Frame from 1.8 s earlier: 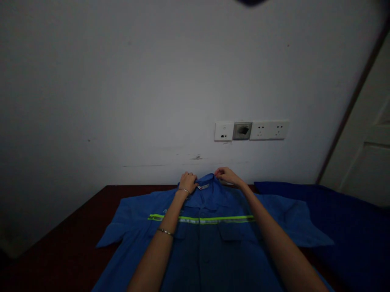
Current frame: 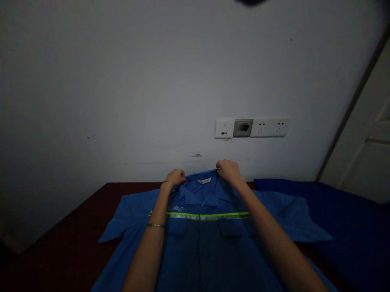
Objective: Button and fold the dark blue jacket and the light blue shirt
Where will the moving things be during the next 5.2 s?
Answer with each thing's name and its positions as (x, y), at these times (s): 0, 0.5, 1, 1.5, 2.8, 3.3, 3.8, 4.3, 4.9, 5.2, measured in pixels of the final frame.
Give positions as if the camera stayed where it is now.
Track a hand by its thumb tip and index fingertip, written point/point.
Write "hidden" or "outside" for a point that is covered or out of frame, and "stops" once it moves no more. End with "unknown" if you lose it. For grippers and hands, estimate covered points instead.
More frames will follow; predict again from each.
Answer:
left hand: (185, 180)/(184, 179) (187, 172)/(187, 174) (188, 177)/(190, 173) (187, 173)/(188, 174) (184, 178)/(184, 178) (185, 178)/(186, 184) (185, 186)/(182, 189) (180, 189)/(181, 186) (176, 186)/(175, 185) (175, 175)/(177, 174)
right hand: (219, 169)/(217, 169) (184, 185)/(185, 190) (184, 190)/(186, 185) (210, 175)/(216, 172) (220, 173)/(219, 171) (214, 177)/(217, 176) (201, 185)/(202, 184) (193, 194)/(195, 192) (195, 192)/(196, 192) (204, 184)/(204, 184)

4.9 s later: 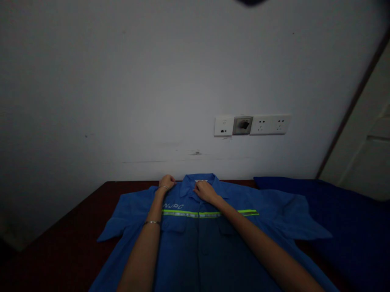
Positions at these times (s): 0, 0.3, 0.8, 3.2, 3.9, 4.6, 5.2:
light blue shirt: (199, 239) (199, 241) (199, 251) (200, 269) (204, 274) (203, 279) (204, 273)
left hand: (175, 184)/(175, 183) (175, 173)/(176, 172) (138, 213)/(143, 205) (156, 184)/(158, 182) (189, 208)/(189, 206) (129, 246)/(139, 231) (126, 247)/(129, 246)
right hand: (194, 190)/(196, 190) (203, 182)/(203, 182) (240, 205)/(242, 193) (137, 241)/(139, 215) (144, 289)/(150, 254) (174, 242)/(181, 221) (174, 240)/(180, 223)

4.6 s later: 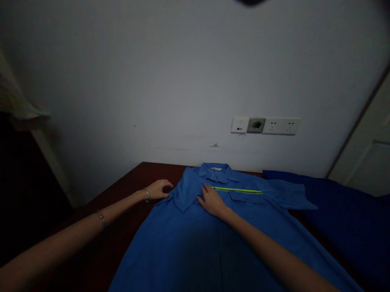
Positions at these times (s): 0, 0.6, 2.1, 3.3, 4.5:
light blue shirt: (216, 223) (217, 220) (216, 220) (219, 215) (215, 222)
left hand: (169, 195)/(174, 189) (167, 196)/(168, 197) (198, 164)/(199, 161) (289, 182)/(291, 177) (227, 187)/(222, 191)
right hand: (198, 197)/(202, 188) (198, 195)/(201, 189) (200, 208)/(195, 195) (308, 203)/(317, 208) (264, 216)/(262, 219)

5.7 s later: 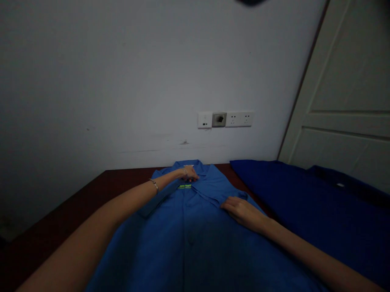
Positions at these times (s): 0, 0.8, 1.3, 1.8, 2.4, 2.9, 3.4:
light blue shirt: (185, 221) (184, 216) (178, 213) (184, 219) stops
right hand: (227, 210)/(221, 209) (246, 196)/(236, 190) (246, 213)/(235, 200) (224, 195)/(220, 189) (205, 187)/(208, 179) (206, 189)/(209, 180) (209, 182)/(211, 175)

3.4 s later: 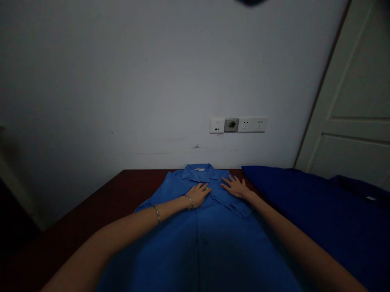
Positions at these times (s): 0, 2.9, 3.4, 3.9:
light blue shirt: (198, 222) (204, 288) (201, 266) (210, 194)
left hand: (204, 197)/(212, 189) outside (63, 271)/(82, 254) (139, 154)/(140, 158)

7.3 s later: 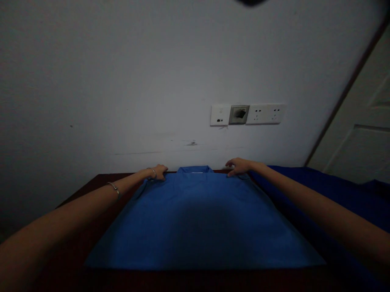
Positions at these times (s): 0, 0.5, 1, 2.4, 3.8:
light blue shirt: (198, 213) (198, 217) (202, 214) outside outside
left hand: (164, 181)/(168, 173) (164, 183)/(167, 182) (157, 173)/(160, 172) (333, 135)/(336, 135) (271, 169)/(259, 171)
right hand: (229, 177)/(226, 168) (226, 183)/(224, 178) (238, 176)/(237, 171) unknown

